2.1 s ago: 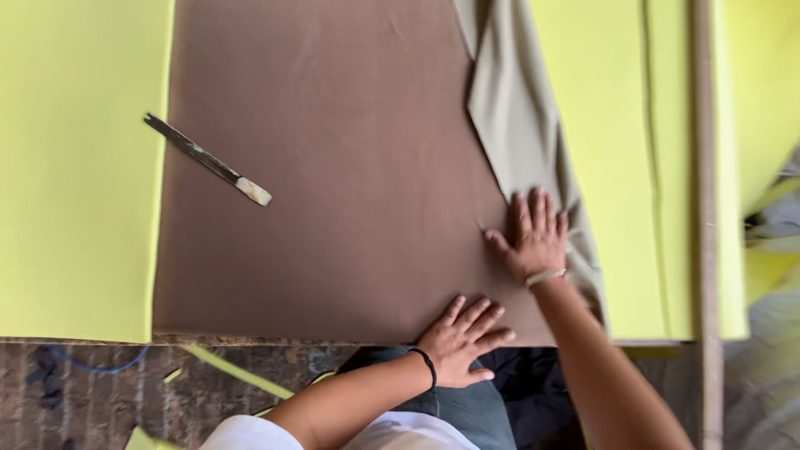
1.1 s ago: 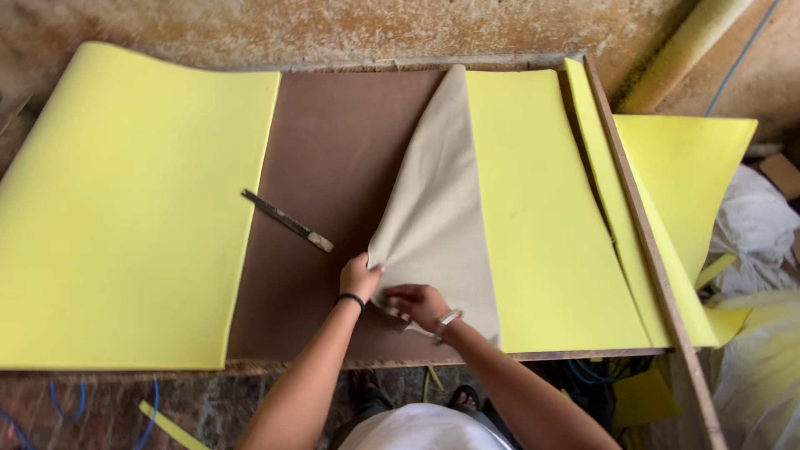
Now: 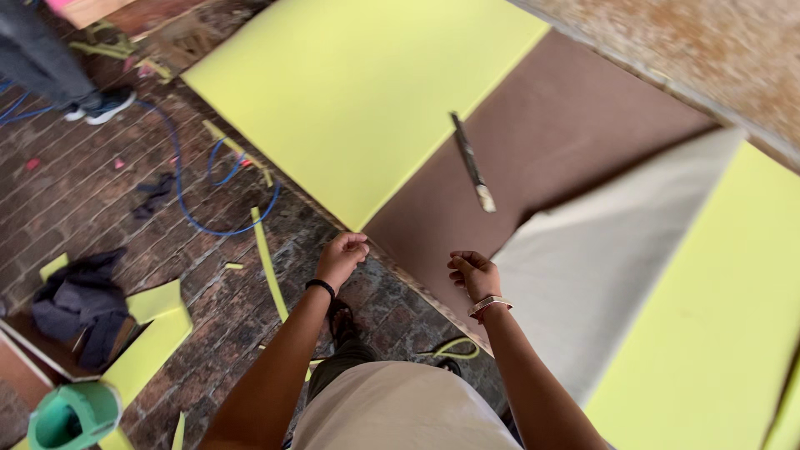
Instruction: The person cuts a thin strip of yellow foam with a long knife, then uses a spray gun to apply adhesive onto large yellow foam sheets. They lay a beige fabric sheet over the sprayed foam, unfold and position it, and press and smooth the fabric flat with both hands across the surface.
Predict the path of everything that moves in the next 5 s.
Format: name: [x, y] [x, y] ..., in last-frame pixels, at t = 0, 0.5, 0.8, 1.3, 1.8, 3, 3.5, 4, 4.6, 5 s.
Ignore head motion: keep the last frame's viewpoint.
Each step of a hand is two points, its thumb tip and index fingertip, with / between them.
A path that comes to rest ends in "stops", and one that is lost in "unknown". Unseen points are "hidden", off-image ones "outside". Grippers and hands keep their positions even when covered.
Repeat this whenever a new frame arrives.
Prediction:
metal spray gun: hidden outside outside outside outside [268, 68] [498, 358] outside outside outside
blue air hose: [206, 229] [206, 229] [206, 229] [206, 229] [206, 229] [155, 177] [268, 301] [432, 410] [577, 354] [580, 324]
left hand: [366, 246]/[365, 239] [239, 204]/[243, 202] [229, 162]/[235, 161] [191, 95]/[197, 97] [270, 46]/[252, 6] [195, 48]/outside [271, 309]/[269, 318] [418, 369]/[410, 368] [542, 345]/[527, 352] [522, 320]/[513, 328]
right hand: [457, 257]/[452, 255] [343, 182]/[342, 182] [314, 140]/[313, 140] [267, 62]/[266, 65] [268, 50]/[272, 54] [235, 112]/[267, 111] [437, 313]/[446, 317] outside outside outside

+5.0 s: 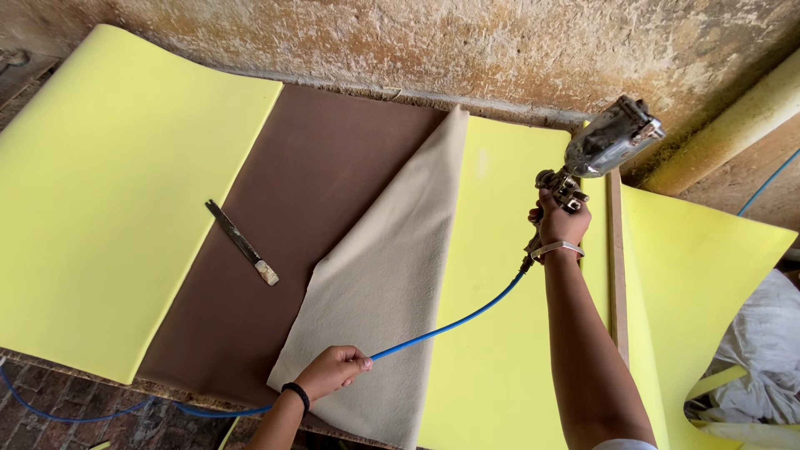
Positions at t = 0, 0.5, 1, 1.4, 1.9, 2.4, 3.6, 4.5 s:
metal spray gun: [590, 159] [662, 172] [689, 310] outside outside [675, 400] outside [280, 245]
blue air hose: [412, 340] [444, 342] [435, 405] outside outside [407, 447] outside [179, 412]
left hand: [369, 362]/[367, 373] [402, 361]/[399, 372] [386, 399]/[383, 397] outside/[378, 449] outside/[353, 437] [366, 427]/[366, 412] outside [149, 423]/[145, 417]
right hand: [544, 190]/[550, 191] [605, 200]/[615, 197] [622, 329]/[629, 329] outside outside [596, 418]/[611, 403] outside [259, 299]/[267, 274]

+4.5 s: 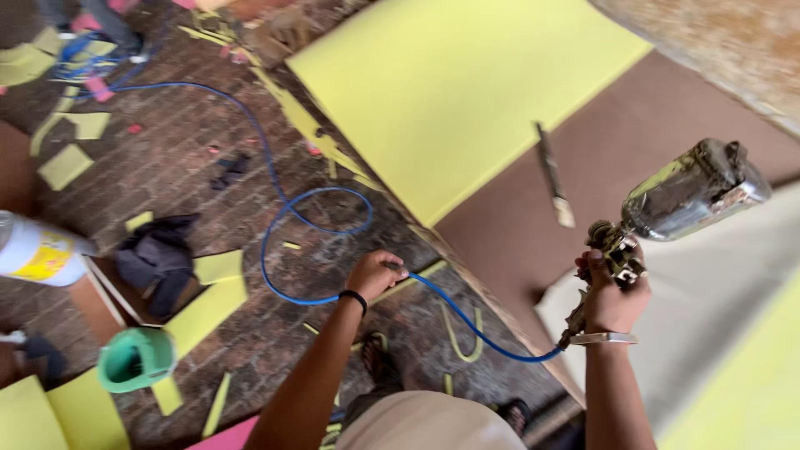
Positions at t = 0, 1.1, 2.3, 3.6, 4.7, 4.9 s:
metal spray gun: [656, 219] [404, 7] [367, 5] outside [378, 19] [369, 10]
blue air hose: [419, 280] [301, 141] [291, 86] [290, 78] [296, 92] [294, 86]
left hand: [407, 274]/[400, 266] [287, 143]/[283, 148] [283, 70]/[288, 78] [300, 54]/[306, 60] [291, 58]/[297, 62] [290, 63]/[295, 69]
right hand: [597, 252]/[614, 234] [379, 38]/[386, 44] [349, 34]/[370, 30] [350, 26]/[369, 18] [359, 45]/[382, 44] [348, 41]/[372, 32]

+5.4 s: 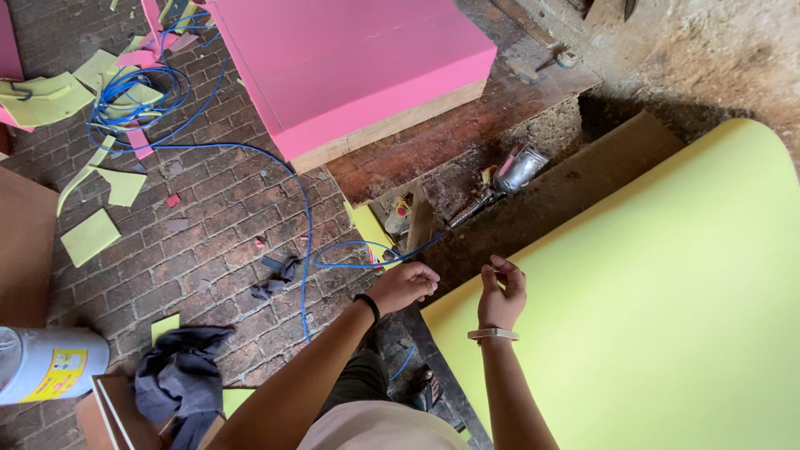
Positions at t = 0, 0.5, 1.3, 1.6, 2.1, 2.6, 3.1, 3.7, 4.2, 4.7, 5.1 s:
left hand: [433, 285]/[435, 281] [422, 327]/[425, 320] outside outside outside outside outside outside outside outside outside
right hand: [487, 268]/[493, 262] [504, 333]/[504, 326] outside outside outside unknown

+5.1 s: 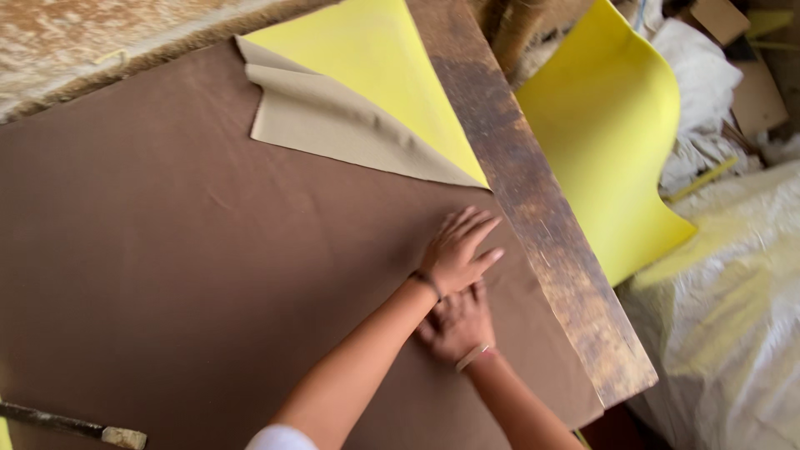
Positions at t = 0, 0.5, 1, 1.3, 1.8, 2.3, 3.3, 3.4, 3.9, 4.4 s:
brown fabric sheet with beige backing: [275, 256] [269, 245] [265, 231] [245, 237] [257, 235] [260, 210] [273, 196] [276, 199] [320, 215] [320, 215]
left hand: [498, 249]/[498, 216] [376, 202]/[363, 166] [461, 146]/[458, 106] [468, 175]/[462, 128] [333, 127]/[311, 95] [346, 52]/[336, 23] [349, 32]/[339, 1] [354, 40]/[340, 6] [360, 80]/[351, 47] [403, 150]/[390, 113]
right hand: [422, 321]/[440, 274] [446, 261]/[472, 218] [446, 266]/[472, 222] [446, 262]/[471, 218] [360, 228]/[367, 182] [328, 127]/[330, 85] [363, 30]/outside [365, 25]/outside [390, 94]/[415, 56] [427, 200]/[465, 161]

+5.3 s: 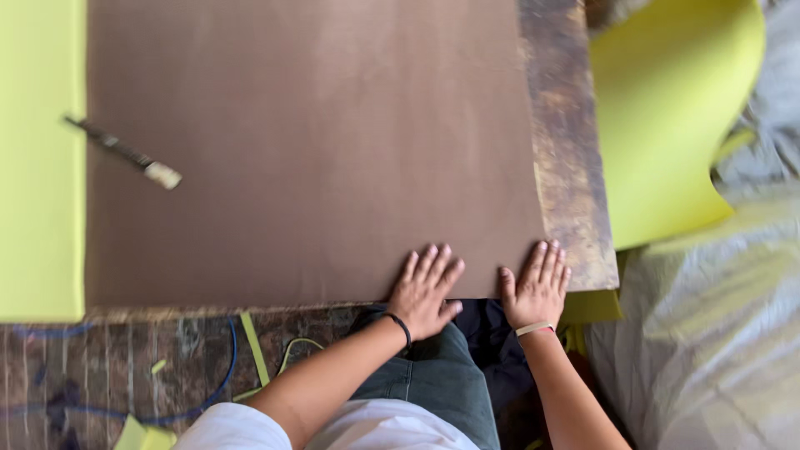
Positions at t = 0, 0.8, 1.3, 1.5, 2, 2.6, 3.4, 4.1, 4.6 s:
brown fabric sheet with beige backing: [312, 144] [312, 144] [312, 144] [312, 144] [312, 144] [312, 144] [294, 115] [257, 117] [242, 98]
large yellow foam sheet: [40, 162] [40, 162] [40, 162] [40, 162] [40, 162] [40, 162] [40, 162] outside outside
left hand: [460, 305]/[458, 258] [329, 169]/[321, 134] outside outside outside [331, 153]/[326, 115] [163, 269]/[151, 262] [64, 255]/[74, 259] outside
right hand: [506, 270]/[547, 245] [329, 151]/[335, 116] outside outside outside [333, 130]/[340, 98] [331, 253]/[345, 241] [353, 239]/[355, 252] [392, 199]/[396, 197]

